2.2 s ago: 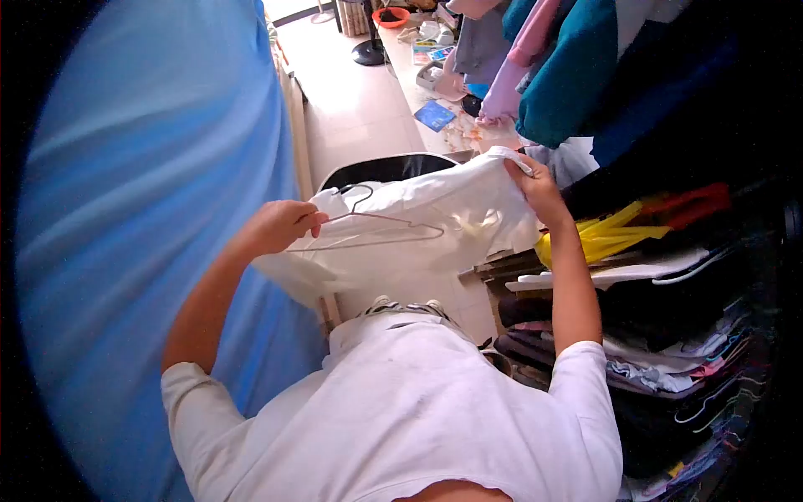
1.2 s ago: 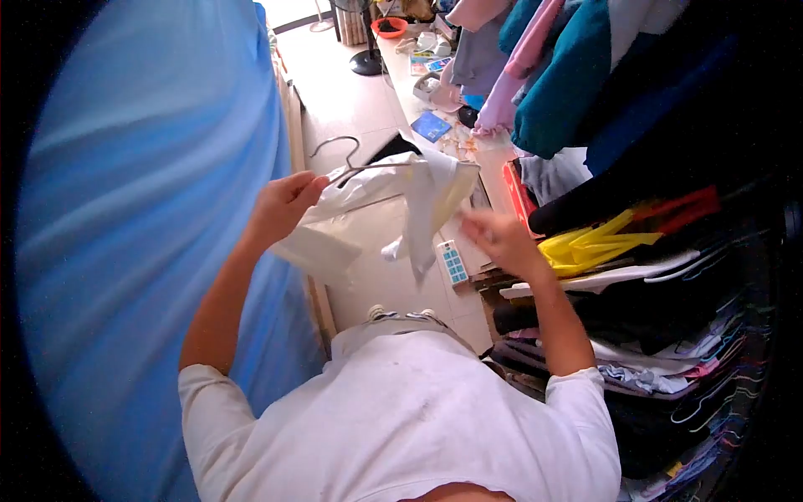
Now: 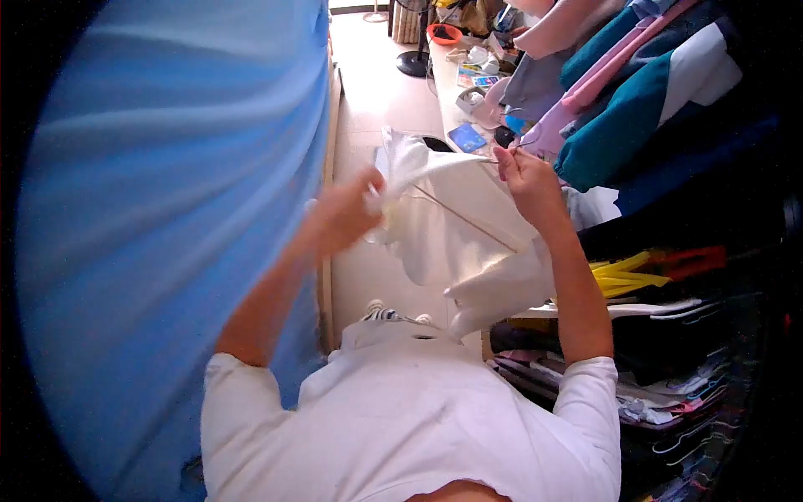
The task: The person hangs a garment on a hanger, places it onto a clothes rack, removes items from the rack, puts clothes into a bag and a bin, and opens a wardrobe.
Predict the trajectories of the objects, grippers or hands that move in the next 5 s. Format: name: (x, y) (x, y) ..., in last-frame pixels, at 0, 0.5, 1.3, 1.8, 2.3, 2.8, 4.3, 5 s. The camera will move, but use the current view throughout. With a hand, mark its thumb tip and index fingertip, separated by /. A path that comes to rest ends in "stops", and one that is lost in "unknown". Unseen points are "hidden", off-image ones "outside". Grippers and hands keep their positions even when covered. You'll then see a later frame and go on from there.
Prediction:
white hooded jacket: (458, 226) (442, 215) (482, 229) (473, 237) (462, 227) (462, 210) (436, 221) (420, 199)
metal wire hanger: (477, 195) (466, 195) (484, 205) (477, 213) (471, 209) (469, 193) (397, 193) (401, 166)
left hand: (376, 214)/(375, 194) (383, 177)/(383, 181) (413, 211)/(413, 215) (445, 207)/(441, 189) (420, 152)/(422, 150) (427, 178)/(424, 174) (338, 180)/(337, 179) (352, 166)/(347, 166)
right hand: (497, 152)/(507, 172) (482, 166)/(488, 186) (485, 175)/(495, 194) (472, 180)/(485, 198) (474, 183)/(481, 200) (525, 162)/(525, 164) (558, 149)/(555, 152) (520, 172)/(522, 176)

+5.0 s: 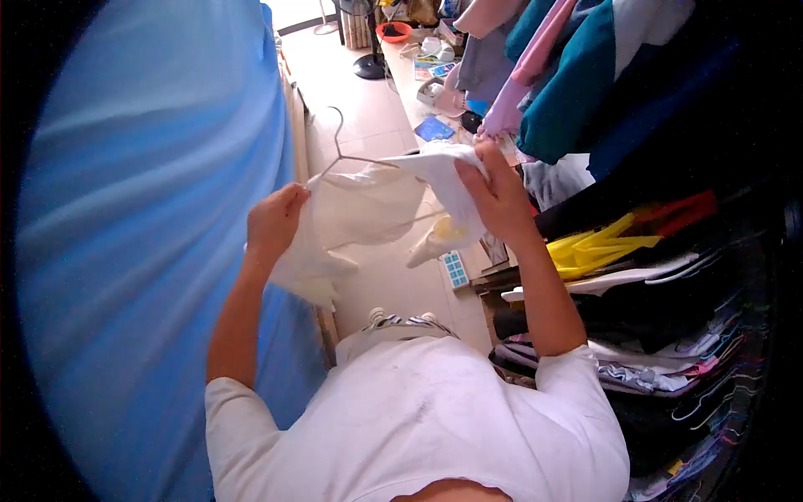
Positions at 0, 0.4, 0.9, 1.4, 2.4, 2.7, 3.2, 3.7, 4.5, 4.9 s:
white hooded jacket: (370, 213) (372, 195) (385, 202) (383, 215) (401, 155) (406, 143) (435, 143) (451, 222) (419, 251) (417, 273)
metal wire hanger: (351, 182) (340, 164) (388, 168) (411, 191) (386, 39) (431, 23) (563, 78) (514, 201) (441, 214) (434, 229)
left hand: (304, 194)/(300, 194) (290, 179)/(290, 176) (318, 170)/(311, 164) (284, 153)/(293, 151) (405, 257)/(403, 251) (365, 255)/(376, 252) (336, 188)/(355, 181) (359, 180)/(361, 184) (401, 237)/(404, 225) (398, 259)/(399, 246)
right hand: (462, 164)/(468, 167) (397, 261)/(395, 249) (381, 143)/(401, 146) (404, 154)/(420, 156) outside outside (634, 45)/(626, 51) (522, 173)/(513, 168) (426, 233)/(424, 231) (415, 254)/(411, 251)

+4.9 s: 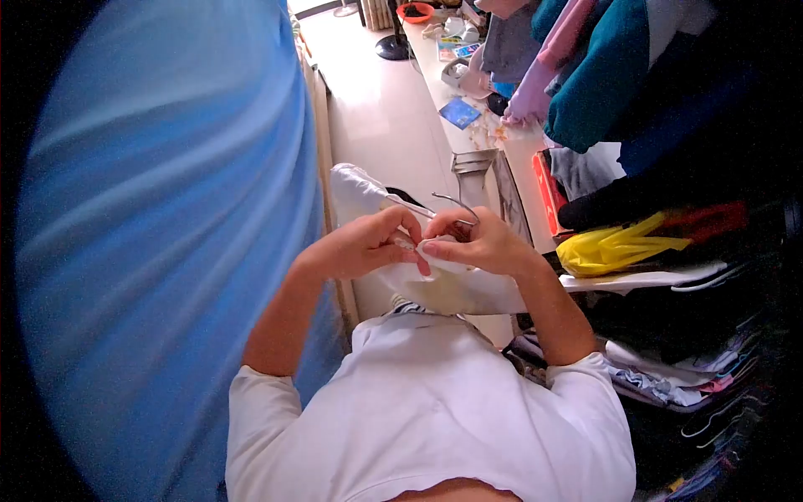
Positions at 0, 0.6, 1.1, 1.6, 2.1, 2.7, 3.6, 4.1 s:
white hooded jacket: (433, 270) (432, 273) (432, 271) (433, 270) (426, 252) (428, 251) (423, 259) (421, 252)
metal wire hanger: (452, 223) (451, 228) (450, 225) (451, 224) (457, 217) (452, 217) (433, 224) (491, 221)
left hand: (414, 254)/(415, 240) (414, 261)/(414, 242) (414, 259)/(410, 240) (414, 256)/(410, 240) (410, 247)/(413, 236) (411, 236)/(411, 241) (402, 226)/(402, 231) (260, 201)/(269, 202)
right hand: (431, 251)/(427, 247) (428, 255)/(427, 252) (426, 255)/(425, 250) (427, 254)/(425, 248) (427, 231)/(425, 226) (429, 226)/(427, 229) (412, 237)/(417, 245) (462, 225)/(468, 232)

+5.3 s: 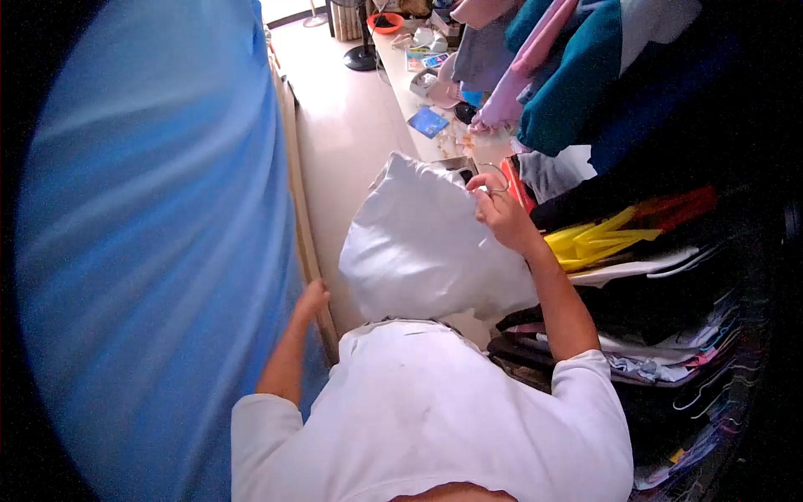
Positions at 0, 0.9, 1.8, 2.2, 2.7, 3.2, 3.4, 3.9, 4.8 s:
white hooded jacket: (427, 245) (428, 287) (414, 246) (428, 239) (411, 218) (411, 229) (409, 220) (408, 224) (433, 235)
metal wire hanger: (487, 195) (489, 265) (489, 215) (501, 195) (532, 210) (530, 197) (521, 192) (484, 177) (492, 172)
left hand: (325, 292)/(325, 288) (390, 296)/(398, 298) (354, 169)/(354, 163) (343, 189)/(335, 166) (296, 154)/(306, 159) (300, 156)/(302, 160) (293, 158)/(295, 160) (303, 148)/(304, 147) (375, 175)/(367, 176)
right hand: (479, 195)/(475, 188) (471, 277)/(472, 270) (473, 216)/(470, 217) (484, 196)/(481, 195) (521, 198)/(523, 203) (511, 196)/(511, 202) (500, 193)/(502, 199) (466, 178)/(461, 181) (472, 184)/(476, 196)

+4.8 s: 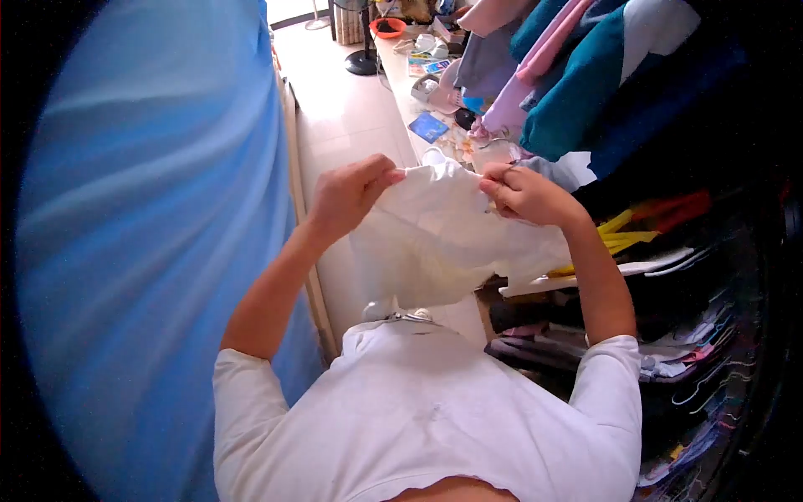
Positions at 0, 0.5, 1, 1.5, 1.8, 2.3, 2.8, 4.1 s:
white hooded jacket: (445, 232) (460, 231) (455, 226) (467, 237) (463, 231) (463, 206) (453, 207) (444, 191)
metal wire hanger: (502, 173) (511, 167) (480, 158) (465, 136) (491, 137) (498, 139) (531, 132) (550, 105)
left hand: (390, 172)/(382, 173) (371, 193)/(355, 186) (425, 193)/(419, 169) (446, 191)/(435, 180) (416, 181)/(411, 180) (384, 179)/(379, 163) (356, 193)/(357, 193) (348, 146)/(346, 143)
right hand: (483, 184)/(486, 196) (491, 171)/(486, 174) (461, 164)/(458, 173) (450, 143)/(450, 150) (473, 141)/(474, 142) (488, 139)/(482, 144) (521, 127)/(517, 134) (543, 98)/(533, 100)

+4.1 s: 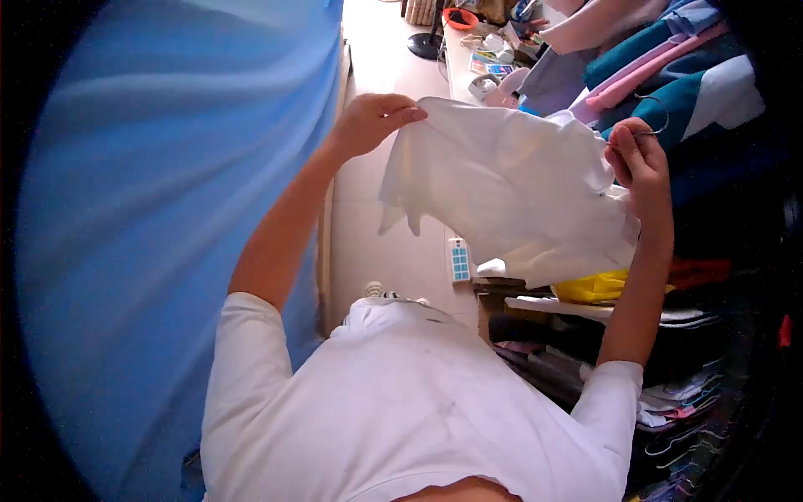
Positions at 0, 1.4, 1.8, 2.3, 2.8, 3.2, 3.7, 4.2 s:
white hooded jacket: (508, 188) (461, 155) (479, 156) (461, 223) (442, 206) (424, 236) (412, 225) (431, 220)
metal wire hanger: (627, 141) (452, 45) (393, 49) (460, 187) (426, 190) hidden hidden hidden
left hand: (422, 116)/(418, 113) (471, 62)/(470, 67) (415, 58)/(412, 68) (477, 196)/(482, 194) (420, 211)/(416, 209) (402, 229)/(408, 212) (358, 199)/(357, 183) (342, 193)/(346, 184)
right hand: (624, 132)/(614, 131) (537, 191)/(541, 174) (616, 154)/(615, 149) (495, 192)/(497, 196) (512, 172)/(512, 155) (459, 165)/(452, 127) (502, 222)/(503, 219) (565, 185)/(557, 188)

